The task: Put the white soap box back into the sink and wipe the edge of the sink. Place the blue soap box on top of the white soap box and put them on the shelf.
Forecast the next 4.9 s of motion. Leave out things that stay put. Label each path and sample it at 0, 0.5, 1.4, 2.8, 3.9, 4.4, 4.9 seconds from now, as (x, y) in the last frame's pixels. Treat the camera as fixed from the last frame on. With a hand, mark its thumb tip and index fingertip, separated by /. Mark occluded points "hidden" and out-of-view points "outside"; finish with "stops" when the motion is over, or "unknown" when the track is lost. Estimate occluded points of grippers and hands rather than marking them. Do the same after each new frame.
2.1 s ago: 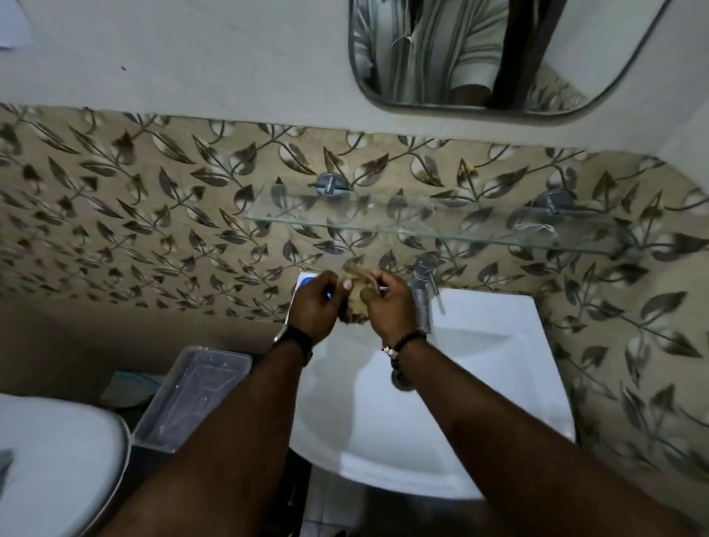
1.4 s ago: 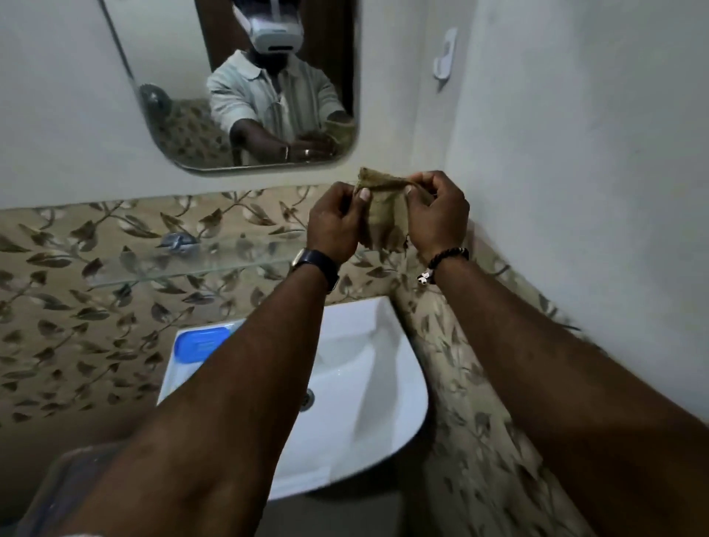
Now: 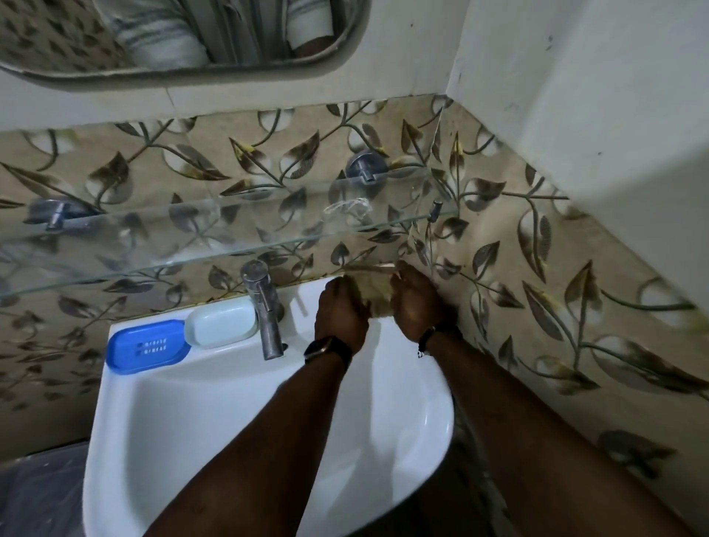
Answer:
white soap box half: (222, 323) (222, 323) hidden (204, 331) (50, 468) (71, 433) (139, 427)
blue slotted soap box half: (148, 347) (148, 347) (148, 347) (148, 347) (142, 347) (122, 340) (153, 381)
left hand: (355, 307)/(358, 288) (377, 326)/(378, 297) (232, 365)/(212, 333) (153, 373)/(142, 358) outside/(32, 470) (7, 450)/(50, 436) (65, 413)/(105, 400)
right hand: (396, 292)/(392, 273) (377, 336)/(382, 291) (244, 354)/(240, 292) (225, 362)/(221, 364) (159, 385)/(141, 343) (138, 342)/(116, 326) (134, 354)/(133, 359)

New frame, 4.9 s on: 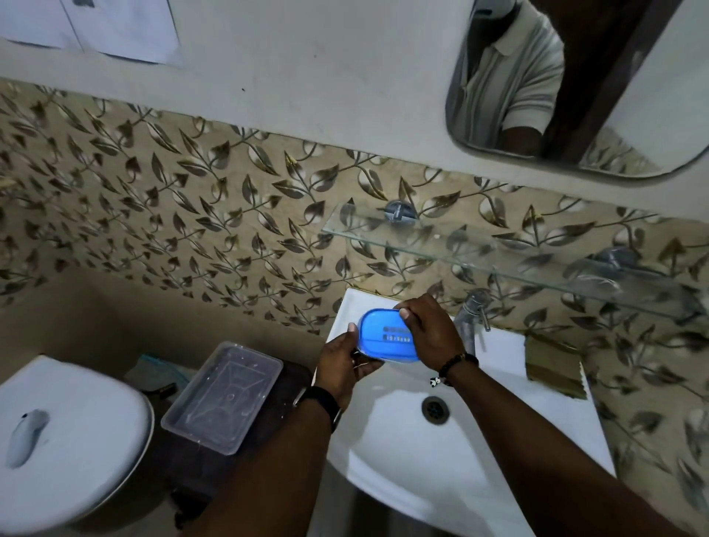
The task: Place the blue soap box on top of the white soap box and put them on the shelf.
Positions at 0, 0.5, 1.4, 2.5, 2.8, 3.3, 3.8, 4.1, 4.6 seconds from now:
white soap box half: (382, 359) (390, 350) (406, 332) (415, 308) (418, 310) (440, 266) (519, 218) (519, 233) (508, 239)
blue slotted soap box half: (389, 335) (396, 340) (409, 350) (421, 337) (425, 338) (439, 298) (510, 248) (512, 258) (501, 262)
left hand: (353, 324)/(372, 329) (366, 331)/(384, 334) (396, 330)/(390, 310) (412, 330)/(397, 288) (410, 319)/(401, 290) (422, 275)/(415, 244) (504, 223)/(497, 196) (510, 231)/(502, 209) (501, 230)/(483, 211)
right hand: (406, 311)/(399, 313) (413, 316)/(407, 319) (410, 352)/(419, 315) (426, 351)/(439, 299) (451, 335)/(446, 299) (479, 296)/(480, 260) (553, 254)/(568, 221) (550, 259)/(558, 235) (540, 261)/(549, 233)

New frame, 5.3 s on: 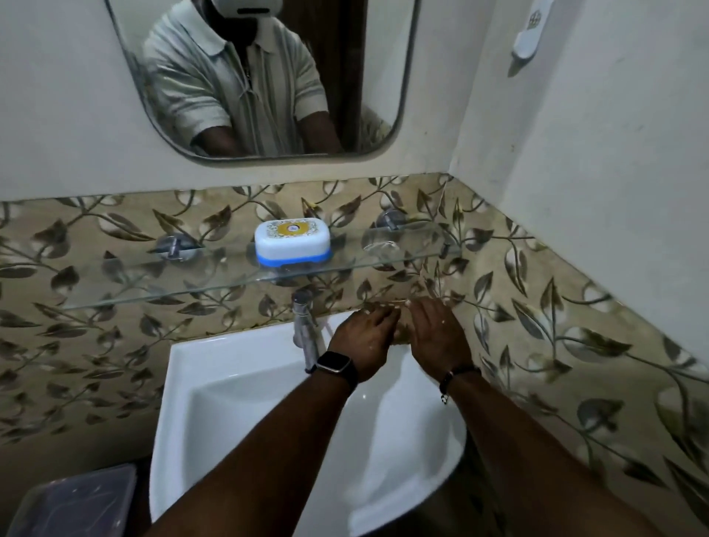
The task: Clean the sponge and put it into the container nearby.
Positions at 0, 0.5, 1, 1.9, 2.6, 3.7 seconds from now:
olive-brown sponge cloth: (402, 321) (390, 317) (389, 320) (313, 280) outside (48, 530)
left hand: (385, 335)/(395, 309) (380, 342)/(386, 324) (383, 336)/(391, 330) (281, 282)/(282, 272) outside outside
right hand: (418, 322)/(415, 304) (409, 355)/(406, 338) (417, 342)/(410, 340) (339, 262)/(341, 253) outside (39, 510)/(39, 495)

